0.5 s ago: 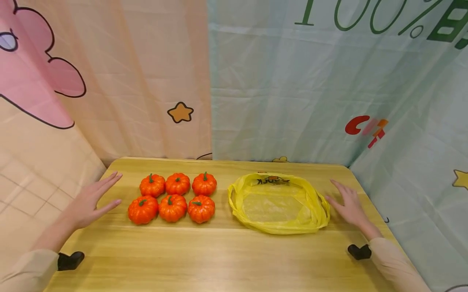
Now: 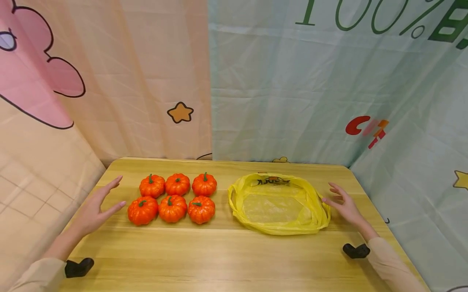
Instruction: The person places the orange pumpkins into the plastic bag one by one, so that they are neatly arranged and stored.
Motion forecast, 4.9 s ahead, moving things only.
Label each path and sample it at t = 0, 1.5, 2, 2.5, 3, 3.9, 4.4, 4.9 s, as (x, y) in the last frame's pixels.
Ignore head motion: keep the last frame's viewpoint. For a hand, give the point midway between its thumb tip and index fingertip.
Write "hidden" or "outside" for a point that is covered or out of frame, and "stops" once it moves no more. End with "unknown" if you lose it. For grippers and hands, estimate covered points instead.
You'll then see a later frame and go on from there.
small orange pumpkin: (143, 211) (143, 211) (143, 210) (143, 210) (139, 208) (155, 199) (179, 196) (206, 192)
left hand: (119, 190) (139, 209) (140, 211) (140, 211) (135, 209) (153, 201) (176, 197) (205, 192)
right hand: (327, 191) (311, 199) stops

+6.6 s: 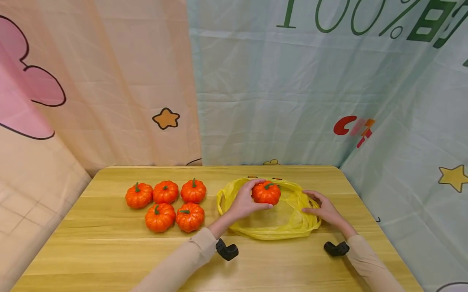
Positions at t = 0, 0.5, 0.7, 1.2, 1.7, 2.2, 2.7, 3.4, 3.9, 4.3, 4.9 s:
small orange pumpkin: (266, 193) (278, 196) (282, 197) (286, 196) (289, 196) stops
left hand: (269, 194) (281, 197) (285, 197) (287, 196) (289, 197) (289, 197) (287, 197) (276, 184) (260, 179) (240, 178) (200, 173)

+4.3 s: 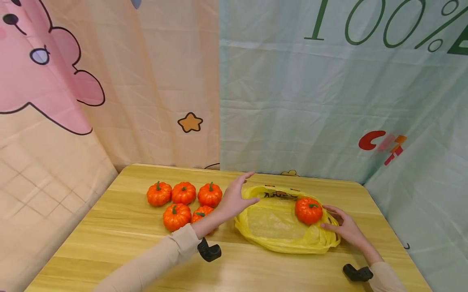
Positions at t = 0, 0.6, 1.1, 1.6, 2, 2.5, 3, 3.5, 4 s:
left hand: (256, 185) (217, 177) (188, 172) (171, 178) (159, 180) (152, 186) (153, 188) (154, 191) (155, 191)

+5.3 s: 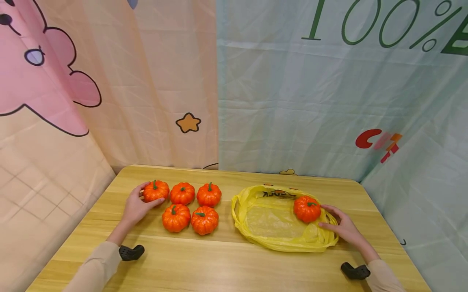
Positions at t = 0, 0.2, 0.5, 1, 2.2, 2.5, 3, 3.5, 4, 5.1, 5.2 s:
small orange pumpkin: (156, 192) (155, 191) (156, 188) (164, 184) (202, 178) (215, 180) (238, 184) (256, 191) (272, 198) (283, 205) (283, 205)
left hand: (152, 191) (151, 190) (152, 187) (161, 184) (201, 178) (214, 179) (236, 183) (256, 191) (273, 198) (284, 205) (284, 205)

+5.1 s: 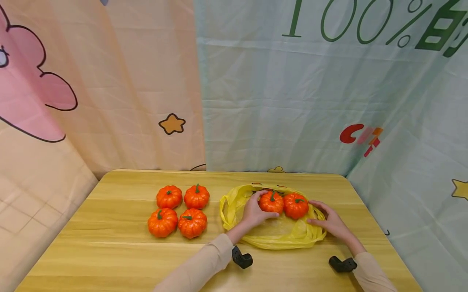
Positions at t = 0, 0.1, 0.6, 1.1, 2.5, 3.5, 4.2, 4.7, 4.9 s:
left hand: (272, 203) (272, 203) (271, 202) (271, 204) (235, 183) (178, 189) (155, 208) (155, 216) (157, 217)

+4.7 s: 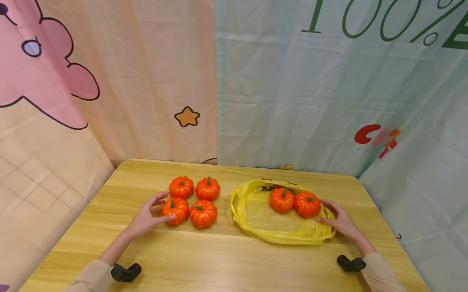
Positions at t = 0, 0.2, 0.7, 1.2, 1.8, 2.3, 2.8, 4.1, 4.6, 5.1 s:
small orange pumpkin: (175, 211) (175, 211) (175, 211) (175, 211) (172, 209) (178, 202) (199, 194) (256, 193) stops
left hand: (168, 205) (169, 206) (173, 208) (173, 209) (170, 207) (176, 200) (198, 193) (256, 192) (261, 193) (260, 194)

